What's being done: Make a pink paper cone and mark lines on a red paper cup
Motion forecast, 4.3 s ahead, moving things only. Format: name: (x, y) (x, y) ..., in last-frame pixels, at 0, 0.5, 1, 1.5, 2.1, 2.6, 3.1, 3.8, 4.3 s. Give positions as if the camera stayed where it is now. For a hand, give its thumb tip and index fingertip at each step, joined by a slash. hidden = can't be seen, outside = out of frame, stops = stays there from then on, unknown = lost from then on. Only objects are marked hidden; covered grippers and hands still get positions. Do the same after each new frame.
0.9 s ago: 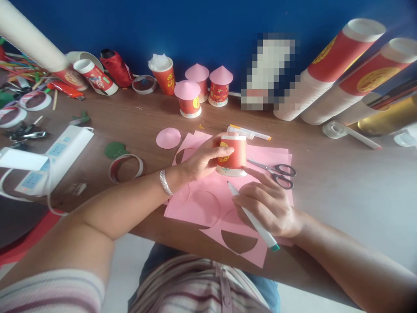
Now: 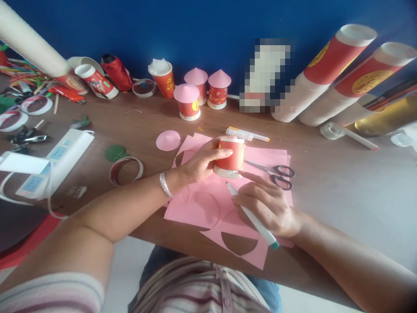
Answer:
white marker with green end: (253, 217) (262, 214) (261, 215) (258, 212) (254, 213) (260, 212) stops
left hand: (234, 150)/(240, 145) (238, 153)/(237, 148) (234, 151)/(235, 148) (230, 152)/(240, 143) (237, 152)/(238, 151) (240, 154)/(237, 154) (237, 153)/(238, 150) (242, 155)/(236, 154) (241, 156)/(237, 153)
right hand: (240, 201)/(234, 206) (247, 195)/(240, 197) (247, 194)/(240, 199) (243, 195)/(237, 197) (242, 196)/(234, 199) (244, 194)/(238, 195) stops

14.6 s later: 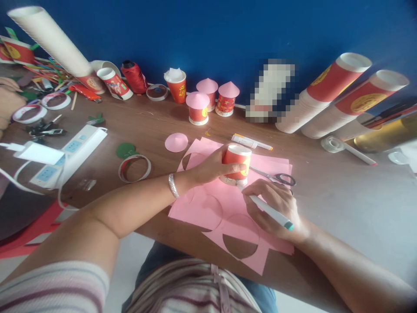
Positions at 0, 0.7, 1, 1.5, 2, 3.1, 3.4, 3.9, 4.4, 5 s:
white marker with green end: (268, 210) (263, 217) (263, 217) (262, 215) (261, 213) (264, 218) (261, 218) (259, 215) (257, 215) (263, 218)
left hand: (250, 167)/(244, 161) (248, 163)/(244, 160) (246, 160)/(242, 157) (247, 161)/(243, 159) (247, 162)/(243, 158) (246, 162)/(244, 156) (247, 162)/(243, 157) (246, 163)/(243, 157) (248, 166)/(244, 156) (246, 160)/(243, 150)

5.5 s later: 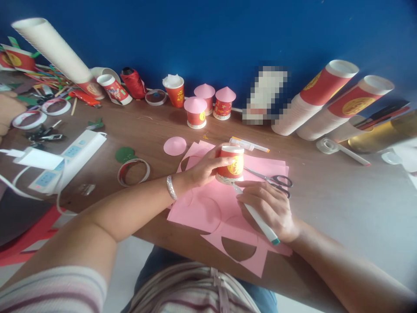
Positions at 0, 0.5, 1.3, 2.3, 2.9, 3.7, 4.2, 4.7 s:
left hand: (238, 160)/(239, 151) (240, 163)/(238, 156) (242, 163)/(238, 158) (243, 164)/(239, 158) (243, 166)/(240, 160) stops

